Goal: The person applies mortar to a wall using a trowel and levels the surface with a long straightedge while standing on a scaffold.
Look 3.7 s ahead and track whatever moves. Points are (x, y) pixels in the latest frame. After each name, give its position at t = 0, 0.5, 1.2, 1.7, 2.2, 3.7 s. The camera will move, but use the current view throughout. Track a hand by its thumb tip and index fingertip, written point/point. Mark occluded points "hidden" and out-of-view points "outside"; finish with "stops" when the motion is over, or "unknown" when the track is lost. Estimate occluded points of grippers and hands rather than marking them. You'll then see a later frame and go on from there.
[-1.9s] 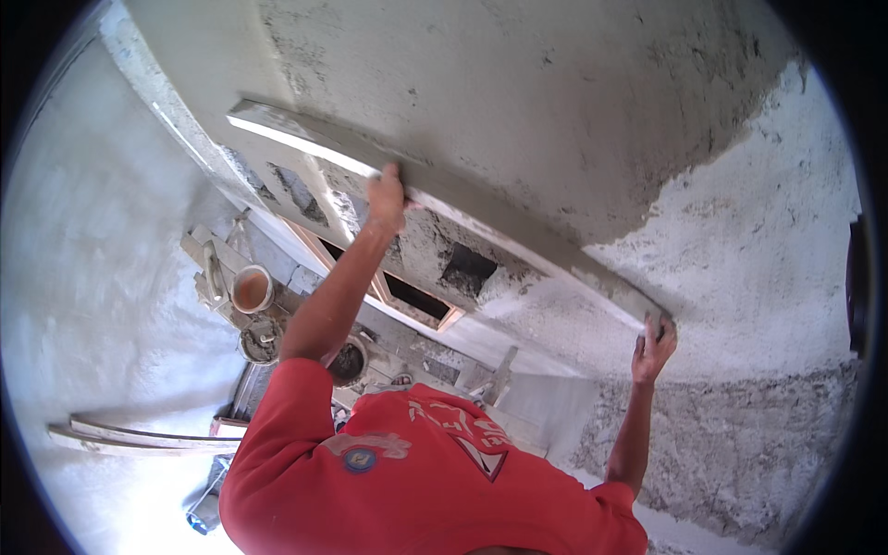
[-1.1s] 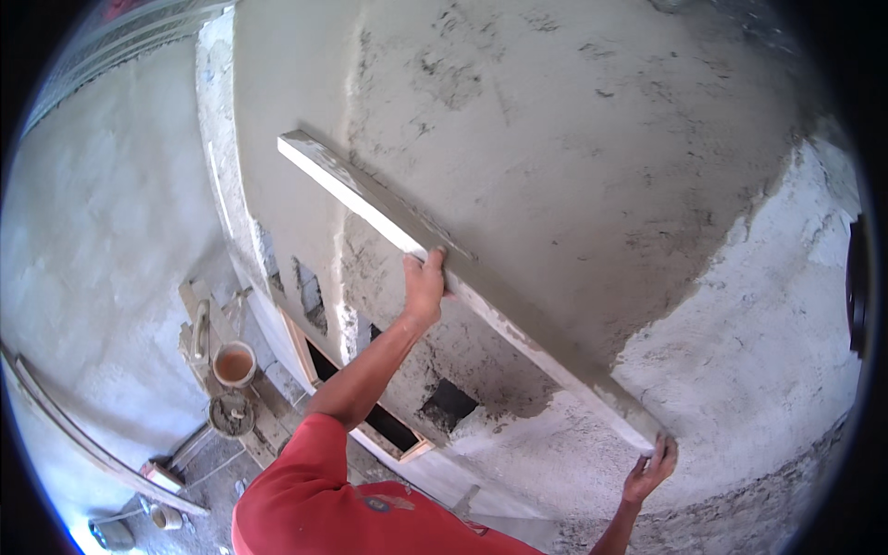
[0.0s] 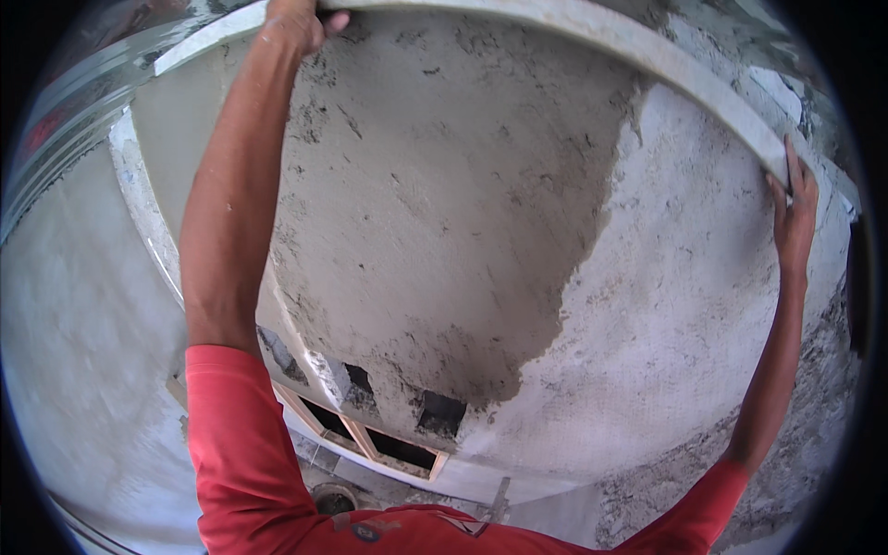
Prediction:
long metal straightedge: (534, 11) (671, 165) (440, 328) (435, 405) (451, 470) (302, 506)
left hand: outside (302, 44)/(321, 56) (358, 288)/(366, 293) (384, 378)/(386, 378) (390, 463)/(399, 459) (312, 516)/(308, 519)
right hand: (775, 180)/(784, 143) (749, 248)/(754, 216) (635, 400)/(637, 381) (636, 445)/(640, 420) (687, 438)/(682, 404) (283, 504)/(242, 480)

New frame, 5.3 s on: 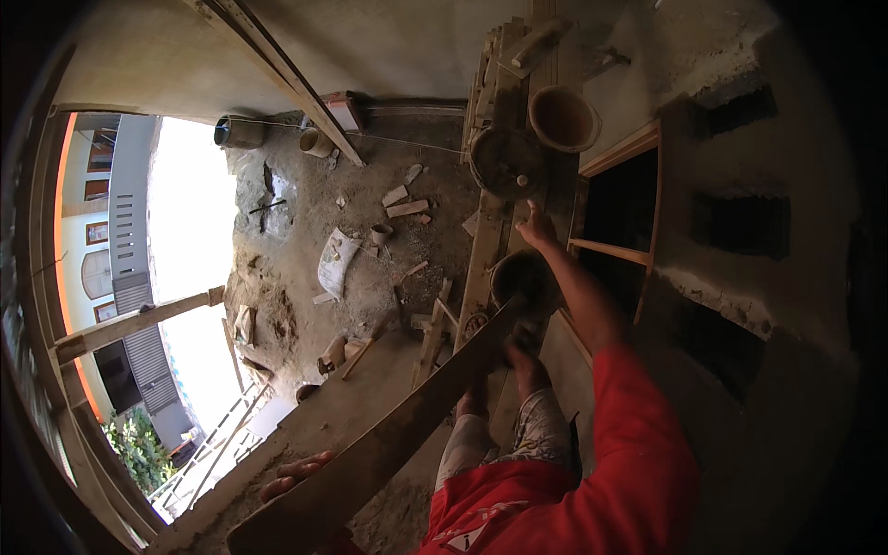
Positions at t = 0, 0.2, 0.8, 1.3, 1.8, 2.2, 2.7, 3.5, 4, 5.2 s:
long metal straightedge: (423, 412) (426, 390) (427, 388) (437, 388) (418, 440) (458, 428) (483, 470) (502, 445) (621, 451) hidden
wooden-handled trowel: (520, 176) (528, 173) (529, 174) (533, 170) (590, 233) (598, 407) (551, 414) (563, 316) (630, 391) (573, 356)
left hand: (310, 515)/(283, 482) (259, 528)/(230, 482) (310, 502)/(285, 468) (301, 512)/(273, 477) (401, 517)/(321, 446) (450, 482)/(438, 465) (418, 509)/(393, 481) (448, 517)/(406, 439) (690, 402)/(650, 307) unknown
right hand: (516, 228)/(529, 205) (519, 190)/(526, 171) (549, 180)/(554, 174) (536, 176)/(542, 173) (615, 281)/(604, 285) (579, 500)/(596, 460) (556, 457)/(563, 433) (560, 355)/(570, 342) (574, 445)/(589, 422) (557, 378)/(566, 369)

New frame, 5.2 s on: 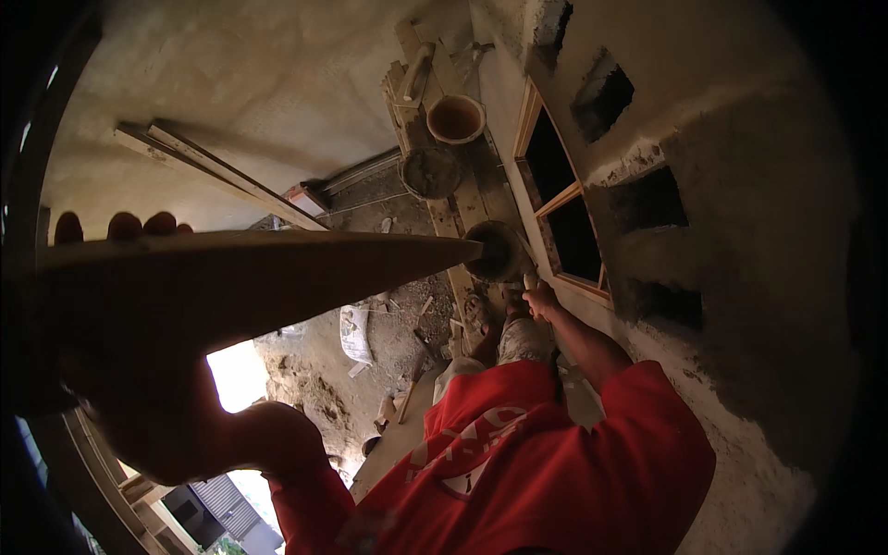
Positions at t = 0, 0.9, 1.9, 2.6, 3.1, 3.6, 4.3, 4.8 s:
long metal straightedge: (361, 264) (551, 98) (576, 77) (589, 74) (592, 84) (574, 151) (698, 385) outside
wooden-handled trowel: (527, 271) (608, 363) (604, 384) (607, 379) (600, 386) (592, 378) (539, 450) (474, 467)
left hand: (87, 289)/(89, 212) (582, 51)/(579, 21) (613, 38)/(609, 29) (623, 41)/(628, 42) (598, 81)/(605, 58) (563, 123)/(576, 102) (773, 441)/(807, 365) (659, 531)/(674, 525)
right hand: (527, 294)/(534, 287) (590, 381)/(592, 389) (581, 402)/(581, 409) (584, 399)/(585, 405) (581, 400)/(579, 406) (570, 399)/(571, 402) (517, 446)/(513, 450) (458, 456)/(450, 458)

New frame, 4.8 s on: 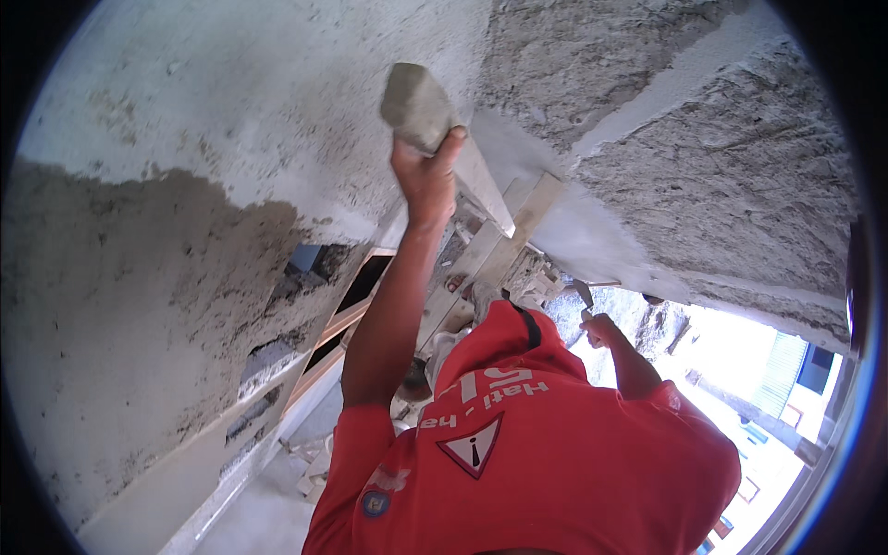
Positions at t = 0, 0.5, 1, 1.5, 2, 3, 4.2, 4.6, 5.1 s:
long metal straightedge: (469, 166) (517, 107) (452, 104) (463, 175) (463, 175) hidden hidden hidden hidden
wooden-handled trowel: (584, 297) (597, 315) (603, 297) (529, 267) (434, 233) (386, 314) (443, 321) (447, 339) (449, 334)
left hand: (460, 134)/(433, 111) (496, 73)/(477, 61) (459, 61)/(435, 52) (420, 341)/(416, 342) (457, 421)/(455, 423) (511, 400)/(509, 396) (460, 345)/(457, 365) (458, 345)/(456, 365) (457, 354)/(456, 369)
right hand: (580, 325)/(586, 332) (587, 342)/(591, 350) (599, 335)/(603, 334) (575, 220)/(580, 220) (471, 237)/(475, 230) (398, 299)/(398, 288) (453, 318)/(448, 313) (454, 337)/(448, 333) (462, 333)/(457, 326)

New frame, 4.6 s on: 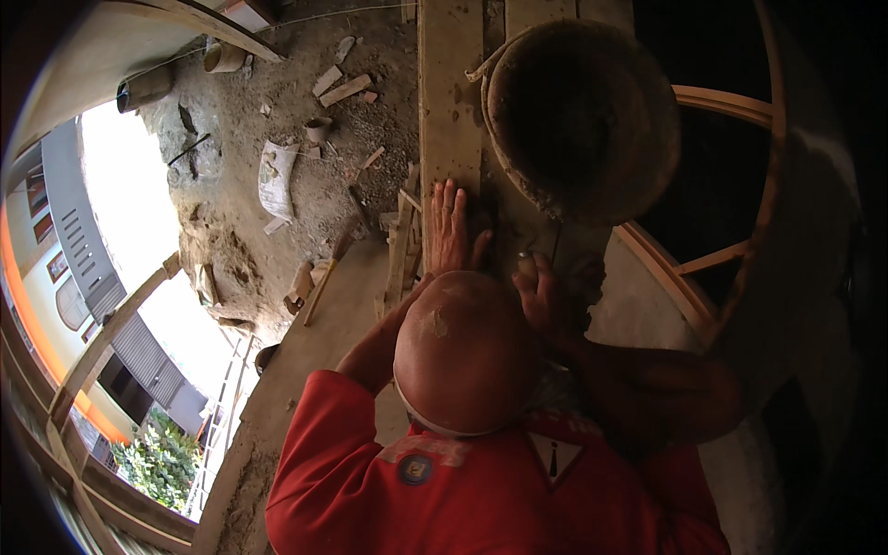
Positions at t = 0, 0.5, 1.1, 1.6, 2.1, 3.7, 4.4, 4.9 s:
wooden-handled trowel: (527, 243) (513, 228) (513, 223) (508, 211) (490, 204) (714, 154) (669, 31) (678, 162)
dark, nearly empty mortar bucket: (580, 122) (580, 122) (580, 122) (580, 122) (580, 122) (593, 112) (584, 37) (584, 37)
right hand: (517, 271)/(529, 253) (495, 261)/(505, 247) (500, 261)/(503, 251) (503, 250)/(509, 233) (494, 267)/(495, 260) (677, 239)/(693, 205) (729, 141)/(728, 96) (719, 262)/(720, 220)

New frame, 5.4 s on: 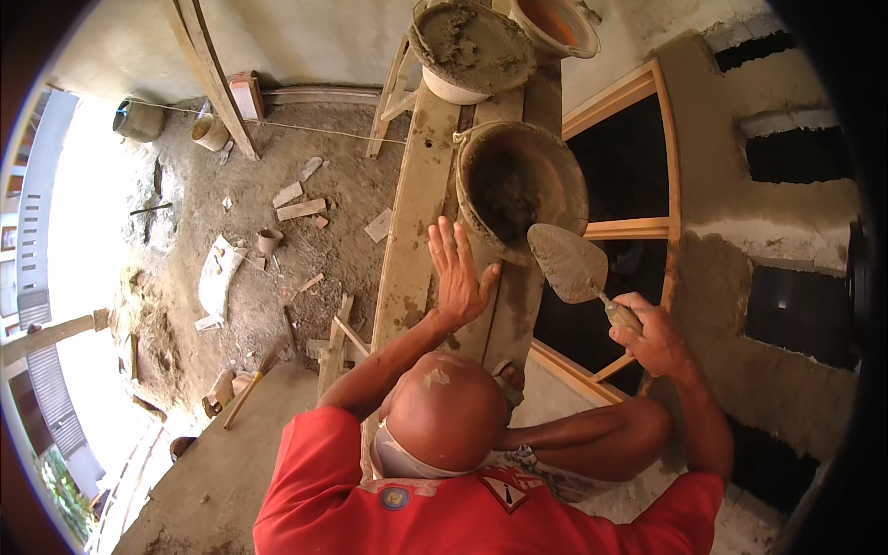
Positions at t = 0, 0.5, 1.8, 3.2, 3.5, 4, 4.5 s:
wooden-handled trowel: (579, 272) (596, 249) (494, 68) (507, 64) (516, 52) (584, 135) (559, 179)
left hand: (496, 264)/(456, 223) (520, 257)/(497, 208) (450, 198)/(419, 165) stops
right hand: (614, 333)/(617, 308) (620, 312)/(624, 289) (504, 75)/(511, 80) (526, 78)/(530, 74) (539, 77)/(541, 73) (628, 189)/(624, 157) (612, 228)/(600, 204)

